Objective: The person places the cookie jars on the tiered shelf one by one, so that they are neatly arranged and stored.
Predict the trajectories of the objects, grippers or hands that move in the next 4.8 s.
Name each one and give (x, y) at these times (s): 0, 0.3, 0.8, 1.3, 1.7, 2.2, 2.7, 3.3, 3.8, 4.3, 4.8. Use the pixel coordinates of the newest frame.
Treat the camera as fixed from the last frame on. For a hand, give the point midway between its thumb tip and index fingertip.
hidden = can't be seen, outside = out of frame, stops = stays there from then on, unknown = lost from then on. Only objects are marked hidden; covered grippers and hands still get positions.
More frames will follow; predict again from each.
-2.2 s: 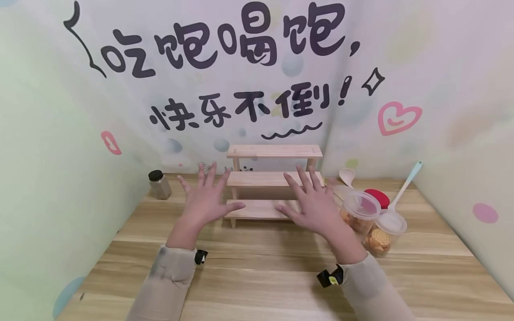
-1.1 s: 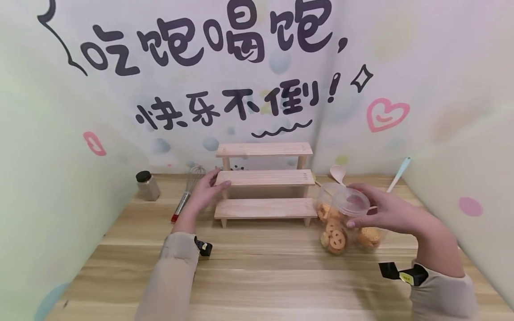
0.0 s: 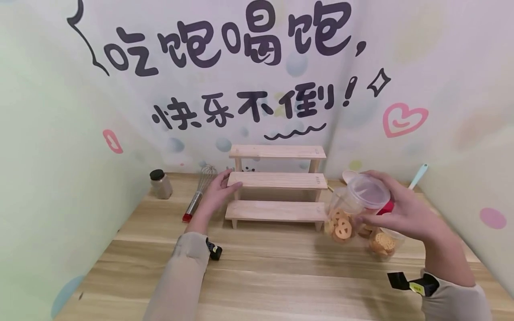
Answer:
tall clear cookie jar: (353, 209) (355, 201) (351, 182) (323, 144) (281, 141) (262, 136) (264, 127) (260, 124) stops
right hand: (359, 198) (362, 190) (361, 171) (331, 138) (285, 138) (262, 131) (263, 135) (260, 143) stops

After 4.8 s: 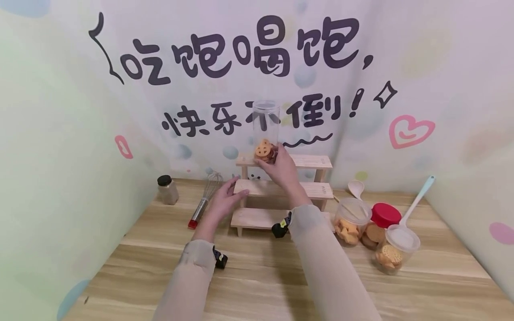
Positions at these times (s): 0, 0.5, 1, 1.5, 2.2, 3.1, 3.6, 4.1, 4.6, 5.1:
small clear-lidded jar of round crackers: (396, 249) (396, 249) (396, 249) (396, 249) (416, 247) (415, 246) (416, 242) (423, 238) (432, 231) (440, 225)
right hand: (265, 152) (271, 159) (272, 167) (324, 196) (412, 216) (407, 247) (409, 243) (418, 238) (429, 231) (436, 223)

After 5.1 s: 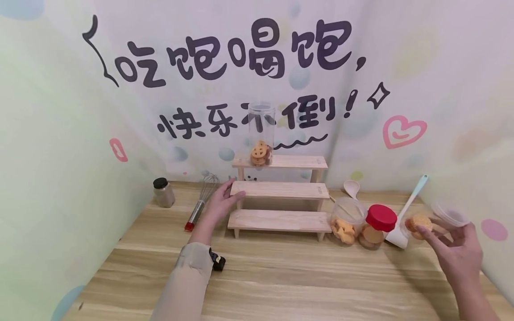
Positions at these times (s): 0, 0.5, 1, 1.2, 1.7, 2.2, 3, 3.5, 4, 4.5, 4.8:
small clear-lidded jar of round crackers: (434, 222) (421, 192) (382, 178) (384, 177) (367, 164) (330, 153) (306, 154) (305, 152) (304, 150) stops
right hand: (430, 220) (413, 191) (377, 179) (378, 178) (363, 164) (325, 153) (303, 153) (303, 155) (303, 155) (302, 159) (301, 159)

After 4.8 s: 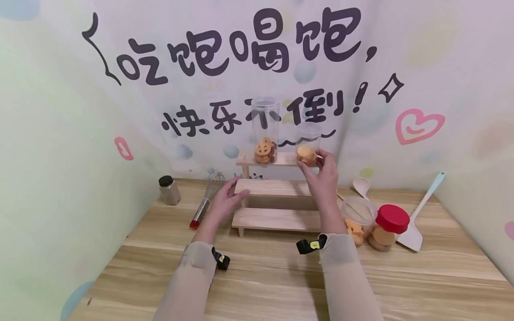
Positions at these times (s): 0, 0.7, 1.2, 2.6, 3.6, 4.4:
right hand: (307, 156) (309, 157) (308, 157) (312, 148) (376, 208) (387, 225)

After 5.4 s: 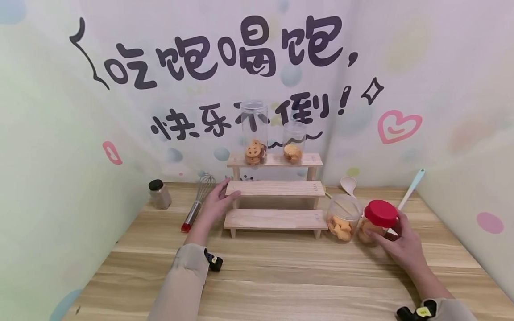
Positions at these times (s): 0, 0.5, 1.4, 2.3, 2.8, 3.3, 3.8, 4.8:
red-lidded cookie jar: (375, 222) (380, 218) (371, 185) (309, 164) (289, 162) (260, 169) stops
right hand: (376, 221) (382, 215) (369, 185) (309, 161) (289, 157) (260, 165) (259, 169) (253, 176)

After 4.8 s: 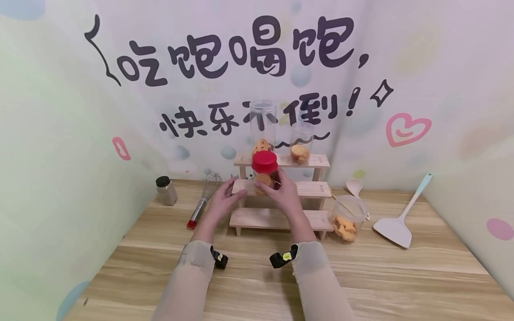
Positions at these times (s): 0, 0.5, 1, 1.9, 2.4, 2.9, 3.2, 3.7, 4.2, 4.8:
wide clear tub of orange biscuits: (348, 219) (348, 219) (348, 219) (348, 219) (348, 219) (348, 219) (349, 220) (349, 219) (350, 218) (359, 192)
right hand: (260, 175) (260, 177) (259, 178) (266, 169) (290, 170) (339, 196) (351, 209) (350, 213) (352, 212) (360, 185)

